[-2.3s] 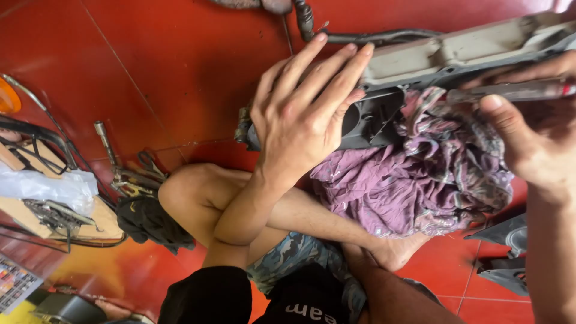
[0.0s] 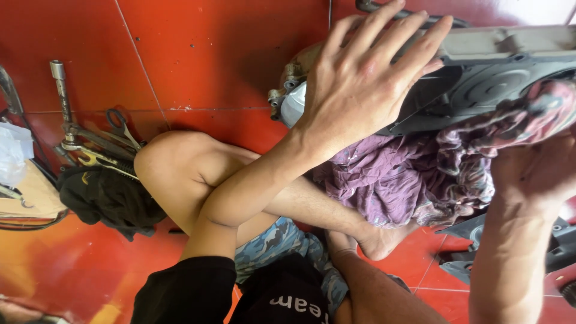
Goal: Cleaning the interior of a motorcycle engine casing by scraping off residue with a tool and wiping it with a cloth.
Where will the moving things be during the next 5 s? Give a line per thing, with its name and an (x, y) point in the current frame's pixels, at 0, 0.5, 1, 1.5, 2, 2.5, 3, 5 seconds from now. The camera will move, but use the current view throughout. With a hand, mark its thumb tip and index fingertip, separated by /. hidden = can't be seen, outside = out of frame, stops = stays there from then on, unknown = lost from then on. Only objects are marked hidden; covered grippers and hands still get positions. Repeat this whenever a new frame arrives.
grey metal engine casing: (455, 76) (455, 79) (453, 84) (511, 79) (557, 41) (543, 28) (492, 28) (476, 22)
clear-handled red screwdriver: hidden hidden hidden hidden (553, 196) (536, 103) (489, 96) hidden
purple patterned cloth: (423, 171) (426, 172) (429, 167) (431, 165) (456, 157) (486, 142) (444, 150) hidden
left hand: (436, 56)/(445, 14) (442, 60)/(440, 13) (436, 59)/(447, 35) (457, 59)/(450, 6) (485, 35)/outside (481, 26)/outside (465, 28)/outside (465, 16)/outside
right hand: outside/(544, 92) (574, 114)/(560, 87) unknown

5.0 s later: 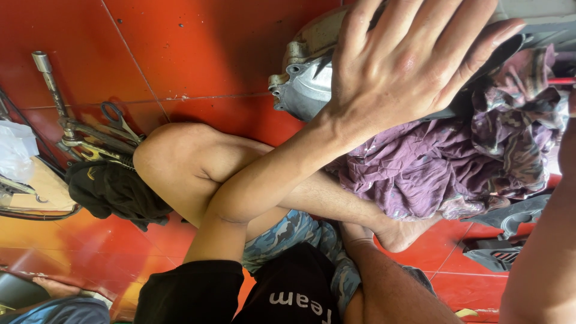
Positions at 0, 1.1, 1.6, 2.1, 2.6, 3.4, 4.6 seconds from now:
grey metal engine casing: (527, 27) (508, 36) (537, 37) outside outside outside outside
clear-handled red screwdriver: hidden hidden hidden outside (561, 112) (569, 83) (557, 92)
purple patterned cloth: hidden hidden hidden (462, 161) (487, 149) (486, 155) (481, 146)
left hand: (513, 13)/outside (508, 20)/outside (514, 21)/outside (518, 27)/outside (532, 23)/outside (543, 16)/outside (537, 6)/outside

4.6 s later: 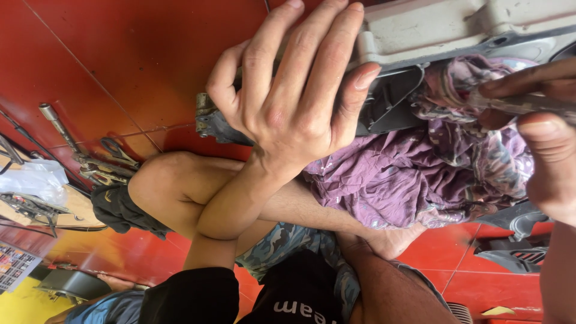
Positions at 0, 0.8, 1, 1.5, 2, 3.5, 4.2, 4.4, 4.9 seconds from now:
grey metal engine casing: (441, 47) (440, 45) (441, 45) (441, 45) (432, 43) (473, 43) (428, 66) (421, 80) (417, 79)
clear-handled red screwdriver: (500, 102) (550, 84) (506, 97) (453, 150) (502, 105) (471, 155) (473, 116) (476, 112) (536, 116)
purple patterned cloth: (428, 162) (429, 158) (428, 160) (405, 169) (425, 162) (425, 166) (393, 191) (390, 195) (421, 177)
left hand: (378, 59)/outside (381, 54)/outside (380, 55)/outside (383, 54)/outside (397, 50)/outside (395, 63)/outside (400, 58)/(368, 17) (396, 66)/(362, 30) (395, 62)/(359, 25)
right hand: (523, 112)/(500, 85) (548, 111)/(511, 84) (560, 107)/(518, 80) (455, 135)/(445, 116) (503, 116)/(490, 94) (454, 172)/(499, 163) (461, 107)/(497, 107) (462, 111)/(481, 98) unknown

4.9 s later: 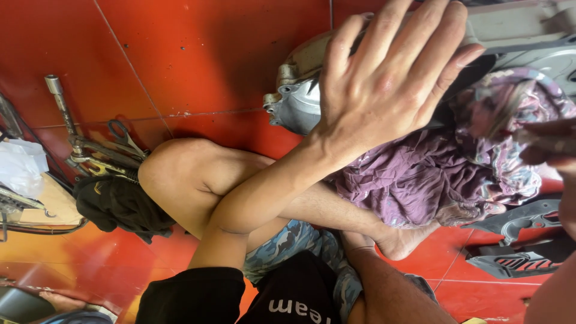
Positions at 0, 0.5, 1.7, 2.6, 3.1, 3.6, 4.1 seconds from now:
grey metal engine casing: (500, 50) (523, 65) outside outside outside outside outside
clear-handled red screwdriver: (550, 117) (572, 128) (532, 104) (509, 96) (512, 88) (480, 97) (521, 115)
left hand: (478, 36)/outside (482, 44)/outside (519, 14)/outside outside outside outside outside

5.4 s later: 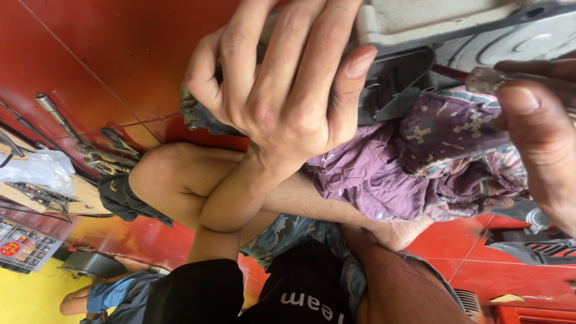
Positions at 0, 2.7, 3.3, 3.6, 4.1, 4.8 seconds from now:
grey metal engine casing: (455, 38) (412, 185) outside stops
clear-handled red screwdriver: (495, 83) outside (529, 297) outside outside (471, 297)
left hand: (371, 44)/outside (430, 127)/(390, 85) (335, 302)/(170, 282) outside (109, 180)/(69, 138) (191, 66)/(182, 26)
right hand: (519, 99)/(488, 97) outside outside outside outside (485, 310)/(517, 313)

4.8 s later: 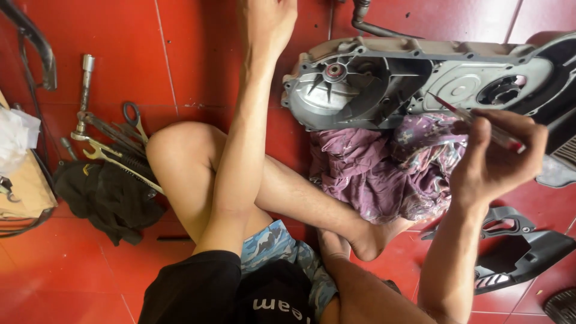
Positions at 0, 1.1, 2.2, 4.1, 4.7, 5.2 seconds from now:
grey metal engine casing: (436, 86) (436, 86) (436, 86) hidden (399, 112) (429, 113)
clear-handled red screwdriver: (472, 120) (464, 112) (434, 91) (487, 251) (487, 126) (501, 130)
left hand: outside outside/(253, 8) (338, 37)/outside unknown
right hand: (482, 114)/(495, 116) (461, 111)/(507, 114) (431, 91)/(460, 97) (473, 253)/(507, 259) (493, 137)/(490, 126) (500, 144)/(516, 122)

